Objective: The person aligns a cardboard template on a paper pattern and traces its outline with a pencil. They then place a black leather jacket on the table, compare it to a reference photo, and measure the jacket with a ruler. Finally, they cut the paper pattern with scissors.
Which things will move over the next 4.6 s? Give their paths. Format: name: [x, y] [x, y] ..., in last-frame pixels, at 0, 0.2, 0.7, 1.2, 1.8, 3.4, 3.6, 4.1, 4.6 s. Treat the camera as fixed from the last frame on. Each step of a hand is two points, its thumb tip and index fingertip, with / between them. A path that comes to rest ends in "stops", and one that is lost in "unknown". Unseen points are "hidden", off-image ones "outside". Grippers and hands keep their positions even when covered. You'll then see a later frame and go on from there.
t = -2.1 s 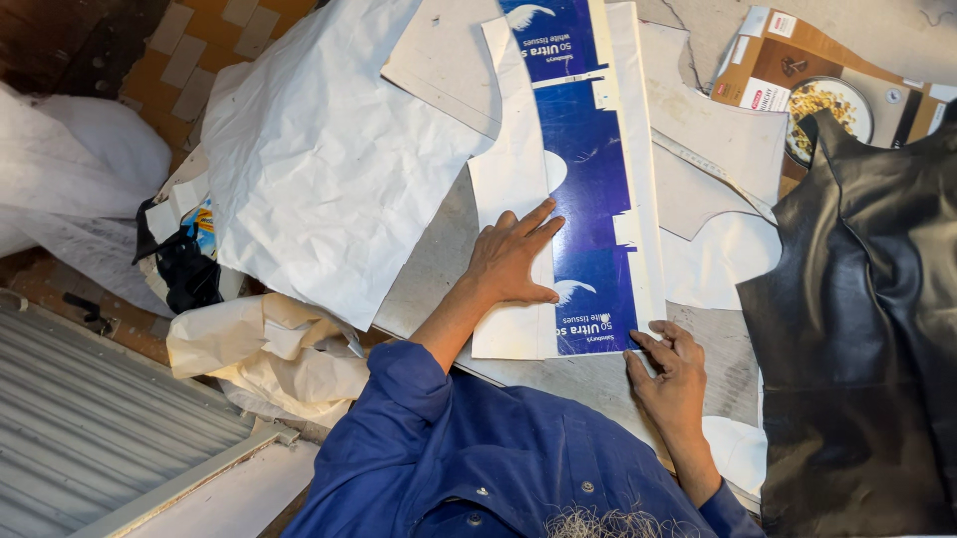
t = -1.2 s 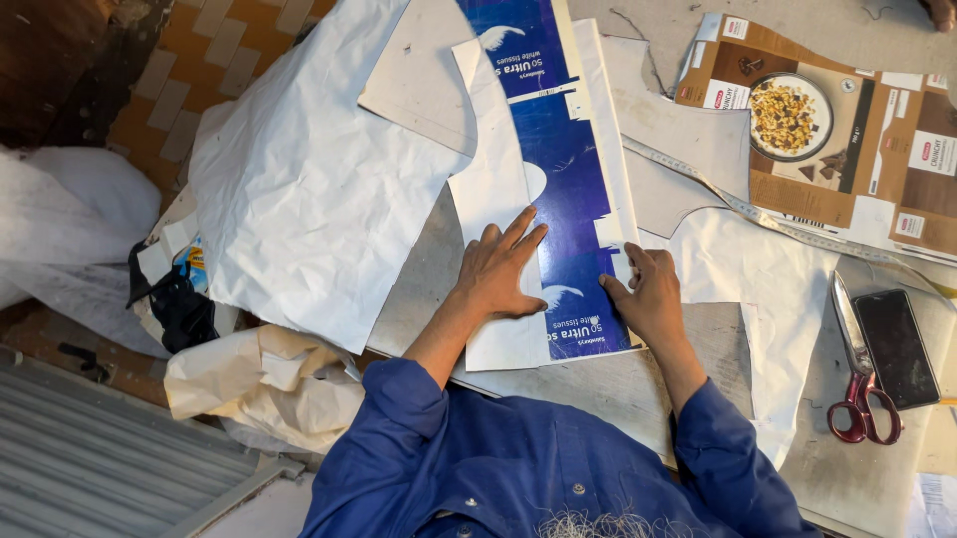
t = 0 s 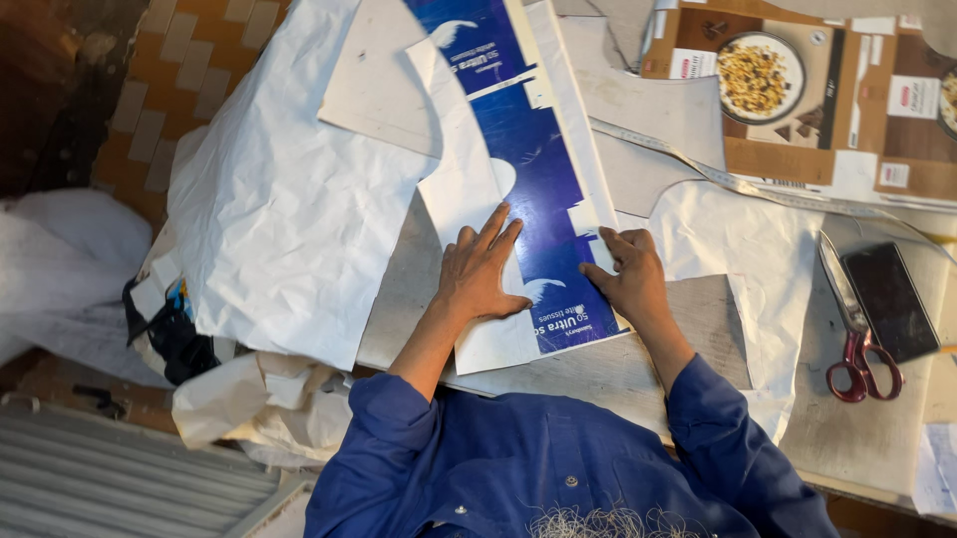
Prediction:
yellow pencil: hidden outside outside outside outside [924, 363] [734, 343] [617, 251] [620, 225]
black smartphone: [890, 302] [890, 302] [890, 302] [863, 311] [879, 313] [897, 303] stops
left hand: [523, 311]/[513, 223] [519, 309]/[517, 215] [526, 310]/[571, 231] [524, 314]/[564, 235] [521, 317]/[556, 238] [524, 289]/[561, 235] [527, 307]/[545, 244] [530, 307]/[532, 245] [528, 303]/[532, 259]
right hand: [580, 270]/[603, 230] [579, 270]/[600, 231] [904, 353]/[922, 329] [917, 382]/[953, 348] [890, 340]/[918, 297] [908, 375]/[903, 361] [724, 343]/[715, 331] [588, 268]/[609, 244] [600, 224]/[602, 205]

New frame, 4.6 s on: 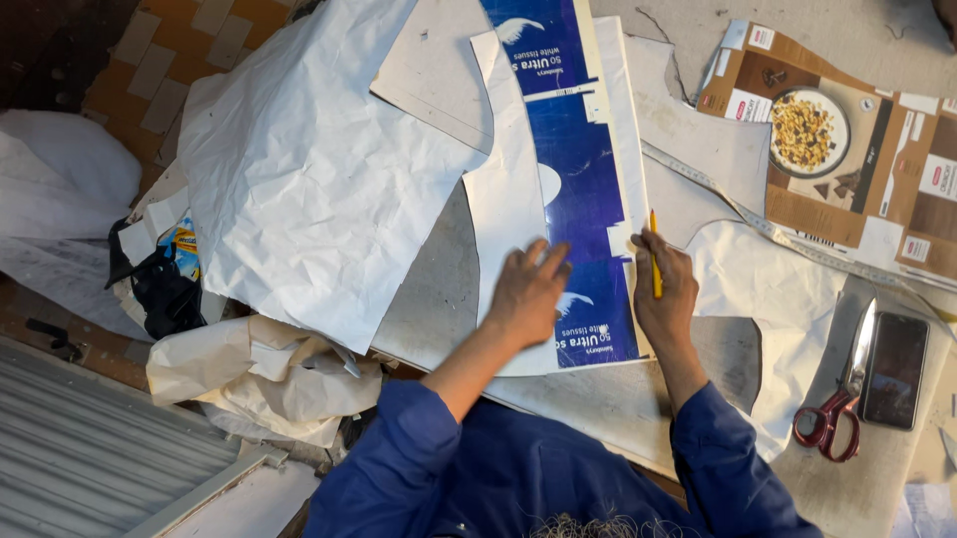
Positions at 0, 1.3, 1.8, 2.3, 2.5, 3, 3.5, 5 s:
blue cardboard template: [579, 167] [579, 167] [579, 167] [585, 160] [587, 178] [853, 228] outside [920, 359]
white paper pattern piece: [513, 194] [513, 194] [513, 194] [513, 194] [513, 194] [582, 202] [530, 189] [568, 200]
yellow pencil: [655, 254] [577, 299] [602, 395] [664, 327] [689, 327] [857, 356] outside hidden
red-handled scissors: [846, 392] [846, 392] [846, 392] [846, 392] [846, 392] [846, 392] [846, 392] [824, 378]
left hand: [549, 315]/[562, 272] [655, 381]/[647, 324] [664, 371]/[631, 310] [588, 346]/[571, 308] [583, 325]/[559, 293] [615, 339]/[605, 312] [507, 305]/[469, 266] [506, 334]/[500, 303]
right hand: [638, 250]/[642, 232] [564, 289]/[564, 279] [586, 375]/[581, 365] [628, 331]/[664, 307] [641, 319]/[673, 309] [869, 361]/[907, 354] outside [776, 410]/[806, 410]

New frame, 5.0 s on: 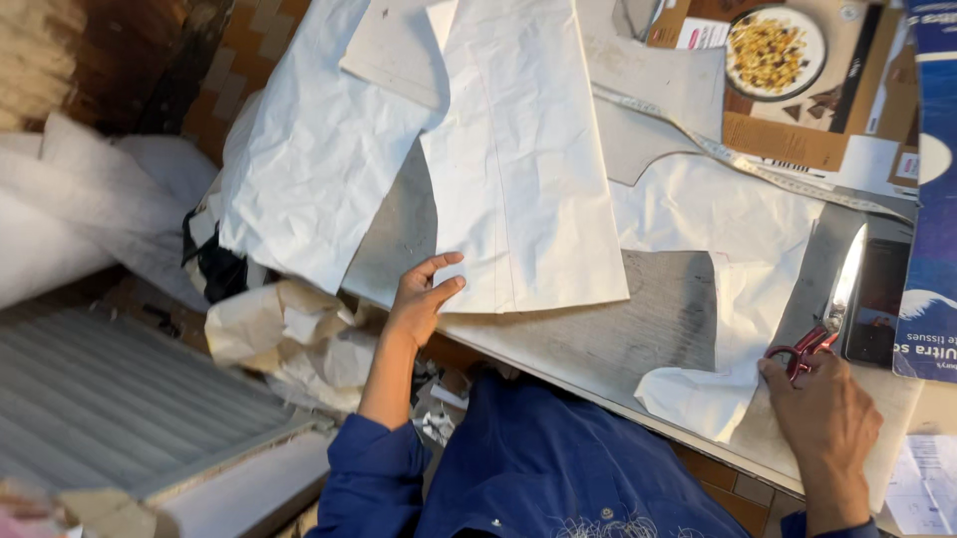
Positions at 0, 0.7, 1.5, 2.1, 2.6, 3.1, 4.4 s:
white paper pattern piece: [520, 149] [468, 226] [537, 282] [543, 293] [539, 290] [539, 292] [516, 266]
red-handled scissors: [827, 326] [803, 352] [683, 442] [672, 436] [670, 434] [650, 417] [757, 352]
left hand: [463, 282]/[461, 254] [466, 363]/[458, 332] [573, 401]/[550, 371] [574, 401]/[551, 371] [573, 403]/[549, 371] [540, 387]/[493, 357] [497, 263]/[465, 227]
right hand: [769, 363]/[809, 364] [770, 406]/[774, 388] [700, 485]/[713, 493] [677, 474]/[702, 488] [666, 466]/[697, 486] [647, 445]/[675, 465] [951, 300]/outside

